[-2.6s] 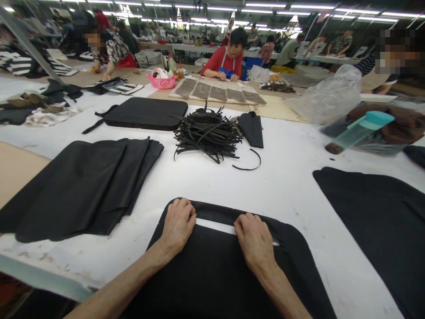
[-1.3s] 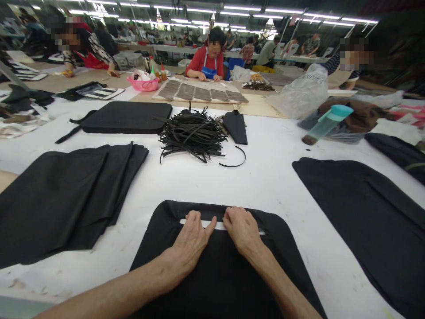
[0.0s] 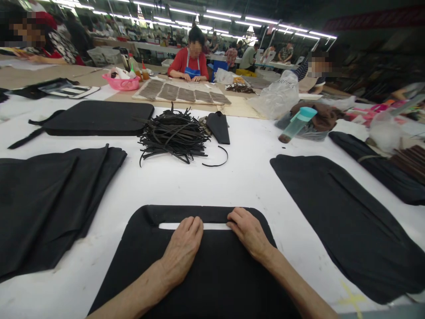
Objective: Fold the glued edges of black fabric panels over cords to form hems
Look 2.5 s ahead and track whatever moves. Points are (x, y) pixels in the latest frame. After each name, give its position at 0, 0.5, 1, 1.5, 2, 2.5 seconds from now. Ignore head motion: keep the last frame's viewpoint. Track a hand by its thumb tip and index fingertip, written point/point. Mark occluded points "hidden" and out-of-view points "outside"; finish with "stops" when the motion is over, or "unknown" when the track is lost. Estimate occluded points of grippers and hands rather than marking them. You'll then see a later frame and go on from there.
left hand: (190, 235)/(203, 222) (191, 239)/(203, 223) (198, 238)/(209, 222) (208, 236)/(220, 222) (212, 235)/(228, 222) (218, 232)/(237, 223)
right hand: (230, 222)/(229, 224) (235, 220)/(234, 225) (236, 218)/(234, 223) (238, 218)/(235, 221) (238, 222)/(236, 221) (244, 225)/(244, 222)

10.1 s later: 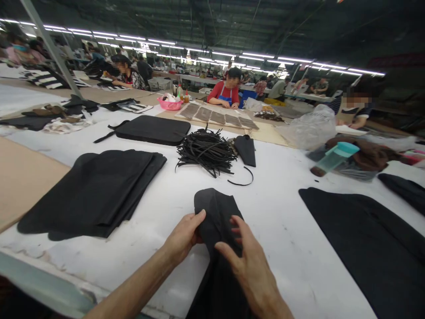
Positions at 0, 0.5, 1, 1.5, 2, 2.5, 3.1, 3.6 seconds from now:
black fabric panel with glued slit: (219, 253) (223, 263) (200, 256) (205, 253) (201, 244) (218, 261) (216, 270) (220, 274)
left hand: (208, 211)/(214, 223) (208, 218)/(204, 238) (173, 208)/(166, 217) (178, 221)/(184, 221) (172, 209)/(168, 222) unknown
right hand: (226, 237)/(237, 216) (242, 225)/(235, 230) (281, 228)/(271, 227) (226, 207)/(223, 198) (241, 197)/(240, 208) (301, 219)/(300, 231) (281, 223)/(281, 232) (293, 230)/(295, 225)

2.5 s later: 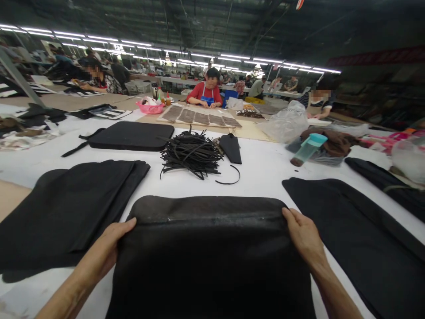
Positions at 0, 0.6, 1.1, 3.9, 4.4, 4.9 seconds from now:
black fabric panel with glued slit: (211, 266) (209, 276) (215, 278) hidden hidden (212, 254)
right hand: (285, 210)/(285, 222) (269, 216)/(269, 225) (280, 221)/(281, 215) unknown

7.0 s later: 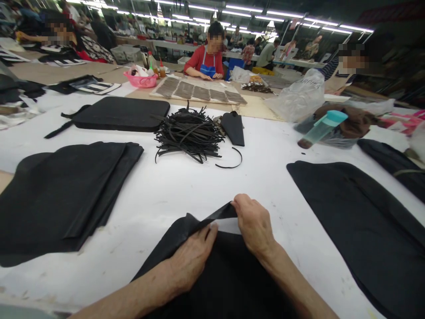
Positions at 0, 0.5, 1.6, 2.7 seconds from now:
black fabric panel with glued slit: (212, 270) (213, 268) (209, 267) (223, 257)
left hand: (198, 253)/(219, 229) (194, 242)/(207, 237) (165, 209)/(162, 207) (178, 208)/(173, 201)
right hand: (233, 202)/(234, 210) (228, 203)/(227, 201) (271, 227)/(273, 226) (283, 242)/(262, 217)

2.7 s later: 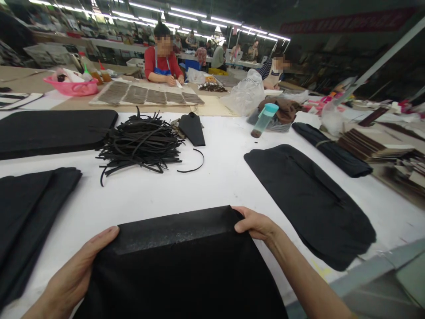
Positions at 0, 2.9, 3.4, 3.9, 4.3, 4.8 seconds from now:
black fabric panel with glued slit: (183, 273) hidden hidden outside outside outside
left hand: (126, 236)/(124, 228) (112, 241)/(123, 237) (107, 245)/(119, 239) (117, 253)/(121, 237) (80, 237)/(86, 230) (77, 273)/(96, 258)

